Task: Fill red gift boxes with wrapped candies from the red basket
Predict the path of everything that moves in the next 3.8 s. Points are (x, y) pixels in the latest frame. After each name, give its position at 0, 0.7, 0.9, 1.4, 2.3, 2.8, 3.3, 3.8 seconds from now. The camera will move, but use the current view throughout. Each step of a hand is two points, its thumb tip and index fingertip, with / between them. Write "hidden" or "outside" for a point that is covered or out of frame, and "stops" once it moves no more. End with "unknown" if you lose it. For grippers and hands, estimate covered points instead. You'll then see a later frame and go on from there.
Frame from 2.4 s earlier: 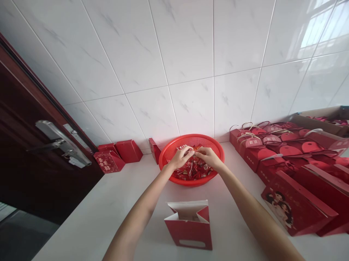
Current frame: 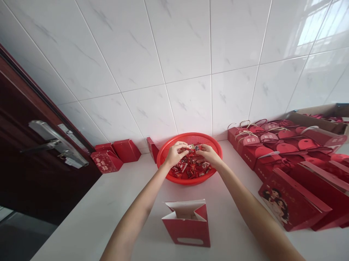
bunch of red and pink candy packets: (194, 148) (196, 147) (197, 150) (200, 149) (203, 147) (203, 146) (199, 146) (202, 144)
left hand: (189, 151)/(190, 150) (188, 152)/(191, 151) (192, 158)/(194, 152) (190, 158)/(194, 154) (185, 172)/(190, 165) (189, 155)/(191, 150) (192, 150)/(190, 152) (192, 156)/(197, 153)
right hand: (194, 152)/(197, 150) (195, 148)/(199, 148) (193, 151)/(199, 150) (196, 149)/(200, 146) (199, 145)/(202, 144) (198, 144)/(202, 143) (196, 145)/(199, 144) (199, 142)/(203, 142)

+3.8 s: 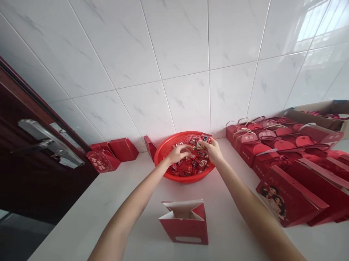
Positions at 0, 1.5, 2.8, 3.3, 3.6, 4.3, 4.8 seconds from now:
orange-red wrapped candy: hidden hidden hidden hidden (194, 157) (179, 188) hidden
left hand: (190, 154)/(195, 151) (189, 164)/(194, 158) (192, 158)/(191, 160) (192, 164)/(197, 162) (193, 163)/(195, 161) (174, 184)/(177, 182) (170, 210)/(176, 217)

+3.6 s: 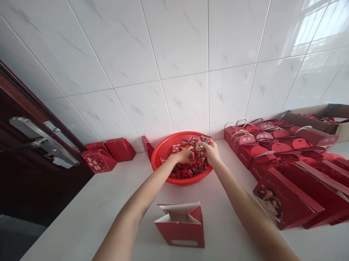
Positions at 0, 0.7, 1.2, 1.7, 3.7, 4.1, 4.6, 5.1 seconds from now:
red gift box with oval window: (181, 226) (181, 226) (181, 226) (186, 215) hidden (191, 227) (190, 220) (192, 219)
bunch of red and pink candy packets: (200, 143) (200, 140) (202, 144) (193, 161) (208, 156) (208, 160) (189, 186) (188, 187)
orange-red wrapped candy: (191, 158) (175, 191) hidden hidden hidden hidden hidden hidden
left hand: (191, 165)/(193, 162) (170, 187)/(173, 184) (166, 214)/(172, 220) (176, 204)/(181, 189) unknown
right hand: (197, 142)/(201, 141) (198, 138)/(201, 138) (200, 146)/(203, 142) (191, 169)/(190, 158) (202, 159)/(210, 154) (201, 168)/(207, 155) (186, 196)/(187, 183) (179, 197)/(185, 194)

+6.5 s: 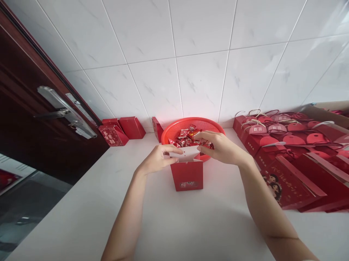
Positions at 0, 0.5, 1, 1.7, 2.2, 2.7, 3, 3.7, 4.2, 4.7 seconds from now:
red gift box with oval window: (187, 171) (183, 172) (182, 167) (187, 166) (188, 167) (190, 165) (190, 160) (226, 156) (269, 185) (264, 182)
bunch of red and pink candy packets: (188, 184) (185, 185) (182, 182) (189, 179) (189, 179) (197, 178) (200, 174) (233, 172) hidden hidden
left hand: (179, 158)/(184, 154) (178, 155)/(178, 150) (175, 144)/(174, 139) (178, 144)/(176, 135) (180, 145)/(177, 142) (181, 143)/(181, 137) (178, 144)/(178, 140) (227, 193)/(232, 197) (228, 205)/(234, 205) (228, 209)/(235, 207)
right hand: (200, 146)/(193, 141) (192, 154)/(195, 151) (193, 151)/(191, 146) (196, 142)/(195, 145) (196, 138)/(197, 146) (201, 140)/(196, 141) (205, 144)/(210, 150) (253, 150)/(264, 166) (292, 192)/(287, 195) (279, 199)/(289, 201)

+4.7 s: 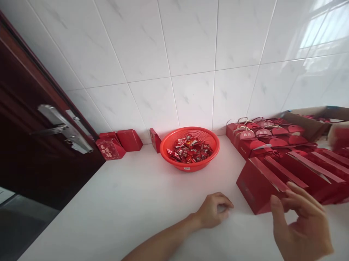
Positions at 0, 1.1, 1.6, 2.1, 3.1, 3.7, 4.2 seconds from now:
red floral gift box with gold characters: (155, 140) (155, 141) (154, 145) (144, 158) (176, 199) stops
left hand: (229, 213)/(235, 210) (148, 134)/(154, 129) (151, 133)/(144, 139) (141, 140)/(132, 148) (177, 169)/(181, 172) (186, 167)/(192, 161) (191, 165)/(194, 161)

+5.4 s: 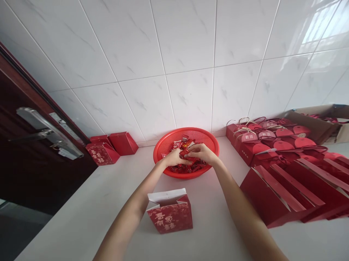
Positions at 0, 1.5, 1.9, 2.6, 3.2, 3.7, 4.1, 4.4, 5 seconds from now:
small bunch of red and gold wrapped candies: (185, 154) (191, 148) (193, 145) stops
left hand: (193, 165)/(191, 158) (191, 153)/(189, 156) (179, 167)/(186, 166) (189, 171)/(189, 171) (187, 173)/(187, 174) (191, 147)/(191, 148) (190, 144)/(188, 139) (191, 145)/(190, 140) (190, 147)/(191, 142)
right hand: (187, 155)/(187, 154) (189, 147)/(191, 145) (194, 143)/(198, 143) (198, 142)/(200, 144) (197, 143)/(198, 144) (198, 140)/(198, 141) (194, 144)/(198, 146) (194, 143)/(197, 146) (196, 142)/(198, 144)

